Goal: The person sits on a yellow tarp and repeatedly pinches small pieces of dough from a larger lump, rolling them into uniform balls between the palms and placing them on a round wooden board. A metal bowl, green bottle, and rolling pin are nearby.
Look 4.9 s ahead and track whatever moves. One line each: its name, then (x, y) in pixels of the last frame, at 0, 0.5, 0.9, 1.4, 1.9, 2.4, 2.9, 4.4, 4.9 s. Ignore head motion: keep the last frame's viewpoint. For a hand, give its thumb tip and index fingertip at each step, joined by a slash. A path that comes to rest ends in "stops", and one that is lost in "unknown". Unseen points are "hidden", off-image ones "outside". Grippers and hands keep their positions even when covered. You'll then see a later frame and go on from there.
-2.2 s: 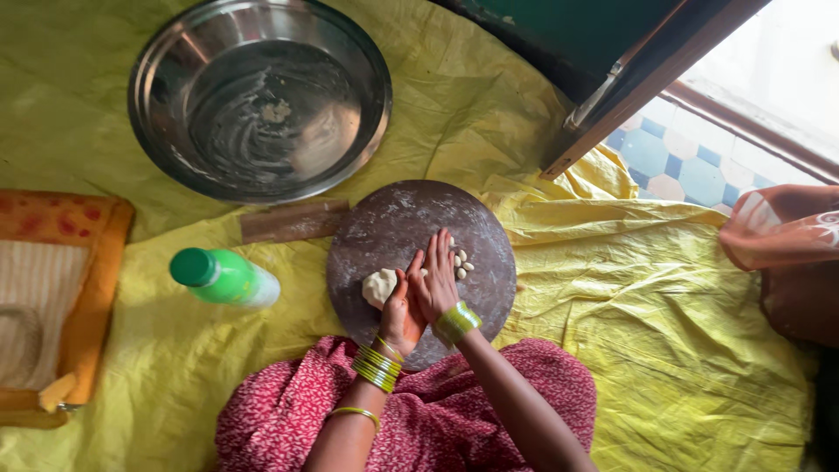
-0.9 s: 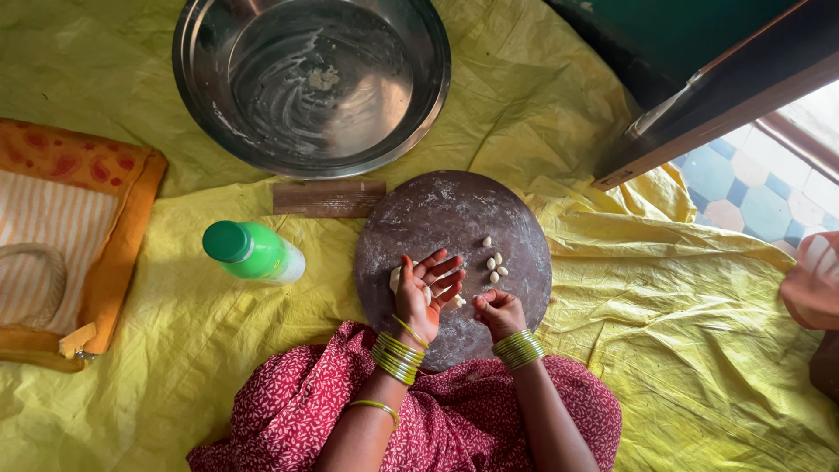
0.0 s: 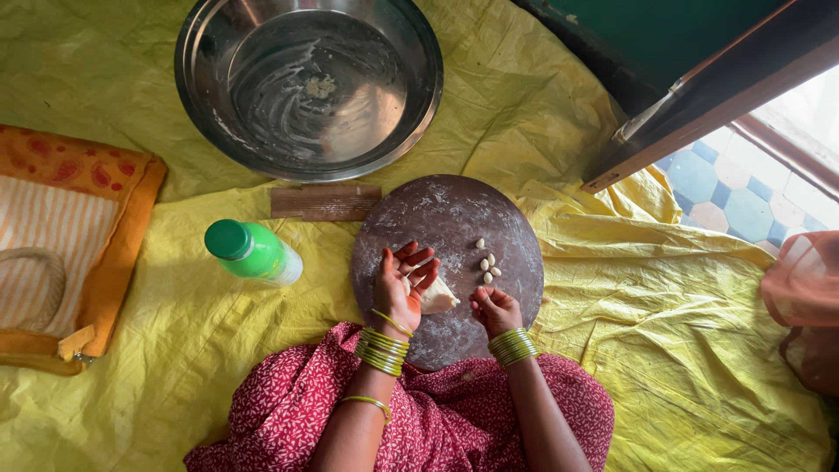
large dough lump: (433, 292) (433, 292) (433, 292) (427, 297) (429, 295) (430, 289) (428, 294) (440, 282) (496, 236)
small dough ball: (405, 285) (404, 284) (403, 284) (401, 285) (398, 285) (397, 284) (390, 285) (371, 289) (371, 291)
left hand: (384, 249)/(414, 246) (381, 250)/(412, 246) (378, 251)/(412, 246) (374, 251)/(408, 247) (367, 257)/(399, 250) (364, 256)/(397, 247) (355, 257)/(387, 248) (334, 268)/(361, 254) (334, 270)/(364, 256)
right hand: (483, 289)/(478, 293) (477, 292)/(474, 292) (468, 299)/(469, 299) (461, 303)/(463, 303) (436, 304)/(443, 295) (431, 301)/(441, 260) (430, 308)/(426, 278) (456, 287)/(453, 277) (495, 266)/(527, 248)

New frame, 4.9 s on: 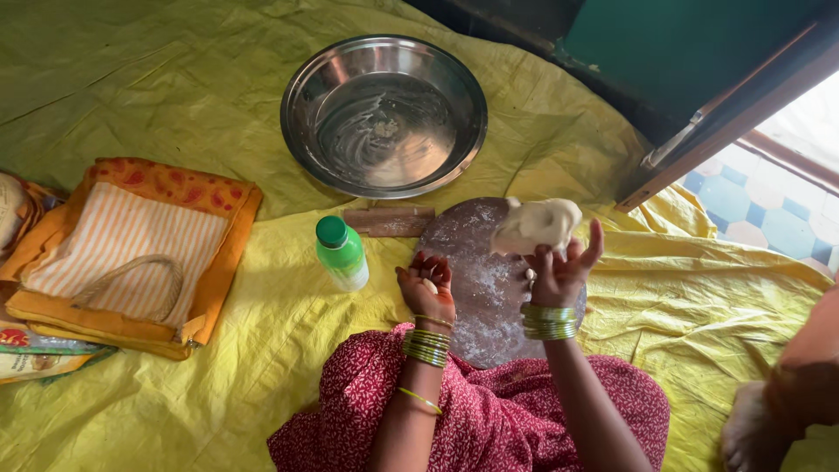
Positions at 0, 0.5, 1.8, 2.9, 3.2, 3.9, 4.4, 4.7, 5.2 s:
large dough lump: (537, 227) (483, 289) (469, 295) (496, 267) stops
small dough ball: (429, 286) (433, 283) (433, 279) hidden hidden hidden (482, 280) (493, 278) (488, 276)
left hand: (397, 268)/(423, 255) (403, 263)/(426, 251) (405, 257)/(427, 248) (427, 253)/(461, 238) (482, 254)/(507, 246) (507, 275)/(532, 270) (460, 263)/(489, 260) (468, 257)/(485, 252) (505, 279)/(508, 278)
right hand: (538, 251)/(564, 234) (484, 312)/(504, 272) (454, 336)/(457, 303) (447, 306)/(449, 267) (496, 237)/(501, 225) (504, 251)/(517, 226) (518, 277)/(517, 266) (503, 274)/(497, 260) (511, 282)/(511, 274)

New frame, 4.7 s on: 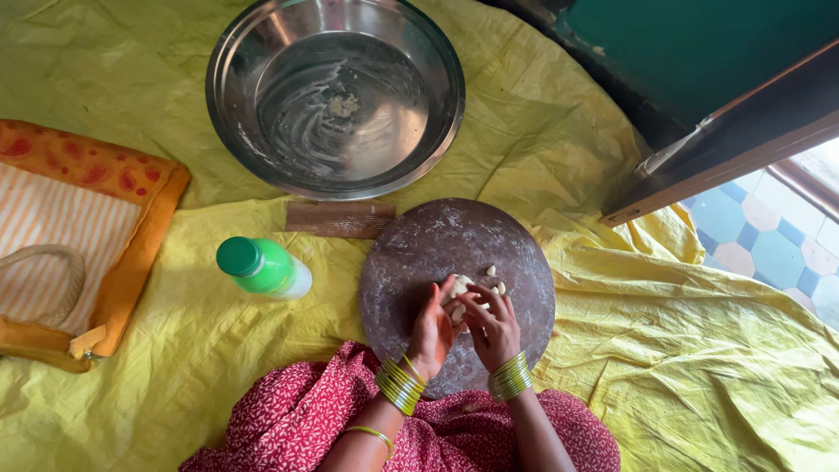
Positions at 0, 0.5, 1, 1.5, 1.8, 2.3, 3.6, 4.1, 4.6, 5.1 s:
large dough lump: (460, 296) (460, 296) (460, 296) (460, 296) (467, 305) (474, 323) stops
small dough ball: (458, 313) (454, 307) (450, 302) (447, 297) hidden hidden (439, 358) (445, 349) stops
left hand: (432, 286)/(454, 274) (474, 311)/(478, 308) (472, 321)/(477, 316) (448, 298)/(456, 287) (448, 296)/(449, 287) (445, 308)/(471, 302) (398, 296)/(453, 275) (404, 288)/(456, 268) stops
right hand: (469, 313)/(463, 297) (479, 318)/(480, 308) (479, 330)/(479, 325) (473, 320)/(495, 285) (454, 336)/(469, 307) (466, 331)/(469, 302) (517, 328)/(516, 292) (501, 316)/(504, 308) (491, 321)/(496, 304) (485, 321)/(484, 308)

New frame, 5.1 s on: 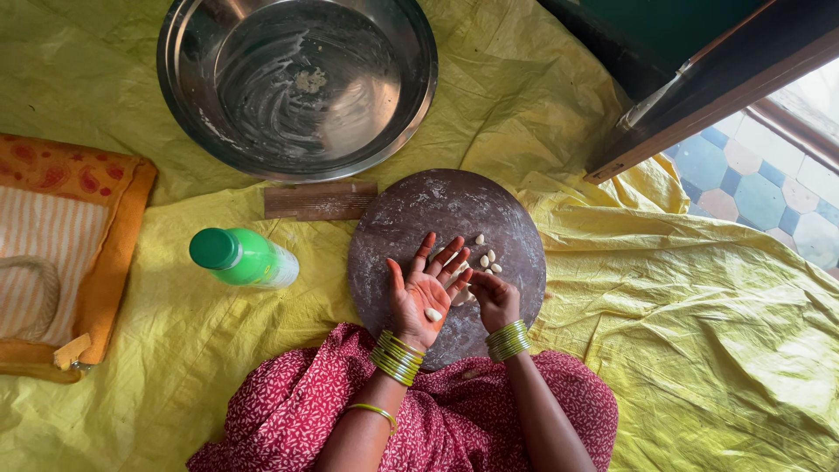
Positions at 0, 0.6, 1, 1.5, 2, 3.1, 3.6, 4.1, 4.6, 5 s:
large dough lump: (458, 286) (458, 286) (458, 286) (458, 286) (458, 286) (458, 286) (458, 286) (458, 286) (440, 279) (431, 314)
small dough ball: (433, 313) (432, 315) (434, 316) hidden hidden hidden hidden hidden (510, 268) (510, 268)
left hand: (384, 258)/(435, 231) (383, 260)/(433, 232) (379, 262)/(429, 228) (433, 282)/(469, 264) (387, 281)/(431, 251) (360, 275)/(395, 248) (376, 272)/(410, 248) (380, 268)/(406, 255) (375, 272)/(401, 260) (378, 268)/(398, 259)
right hand: (472, 285)/(469, 273) (476, 282)/(469, 279) (471, 292)/(465, 281) (431, 275)/(447, 242) (377, 358)/(403, 292) (515, 270)/(512, 264) (468, 268)/(470, 260) (490, 253)/(489, 244) (427, 289)/(438, 260) (431, 310)/(435, 294)

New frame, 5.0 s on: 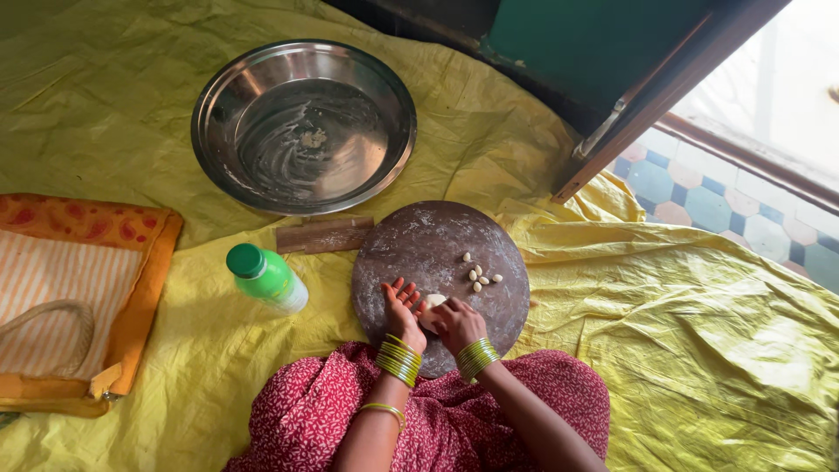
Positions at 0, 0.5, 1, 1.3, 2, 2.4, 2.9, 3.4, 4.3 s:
large dough lump: (434, 309) (447, 302) (453, 297) (455, 295) (452, 302) (458, 309) (452, 309) stops
left hand: (385, 283)/(402, 276) (446, 316)/(430, 277) (449, 314)/(451, 285) (448, 315)/(449, 285) (440, 308)/(453, 284) (459, 298)/(448, 281) (415, 259)/(447, 251) (451, 273)/(467, 255) (430, 257)/(429, 256)
right hand: (435, 320)/(437, 305) (461, 307)/(464, 295) (465, 306)/(470, 296) (461, 311)/(466, 287) (486, 322)/(484, 315) (491, 288)/(504, 243) (432, 283)/(440, 262) (454, 266)/(450, 236) (455, 272)/(454, 262)

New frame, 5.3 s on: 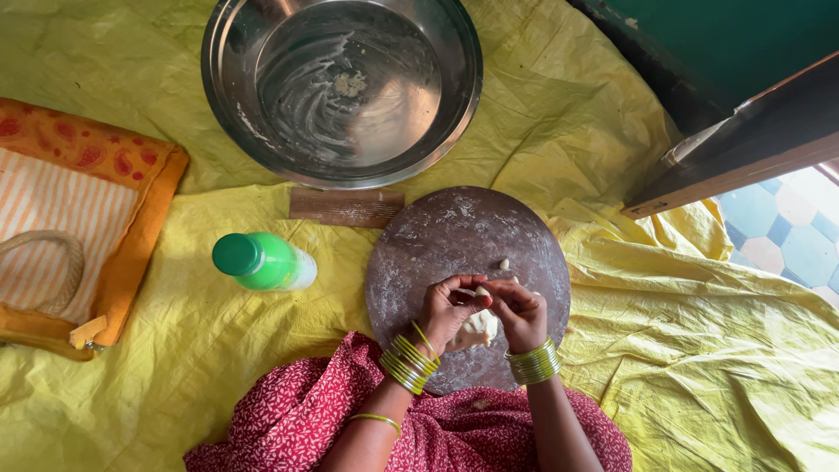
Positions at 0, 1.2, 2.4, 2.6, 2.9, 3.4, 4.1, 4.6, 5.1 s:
large dough lump: (476, 329) (476, 329) (476, 329) (476, 329) (476, 329) (476, 329) (476, 329) (476, 329) (458, 326)
small dough ball: (482, 292) hidden hidden hidden (452, 304) hidden hidden hidden (518, 310)
left hand: (488, 300)/(485, 282) (463, 282)/(471, 290) (443, 292)/(444, 285) (426, 282)/(430, 276) (449, 310)/(456, 296) (378, 307)/(424, 267) (370, 289)/(410, 261) (390, 290)/(422, 262) (448, 299)/(433, 273)
right hand: (489, 299)/(488, 283) (480, 300)/(481, 287) (539, 329)/(537, 310) (478, 347)/(502, 309) (458, 320)/(468, 311) (375, 371)/(406, 320) (423, 363)/(411, 344) (517, 304)/(517, 301) (469, 343)/(461, 318)

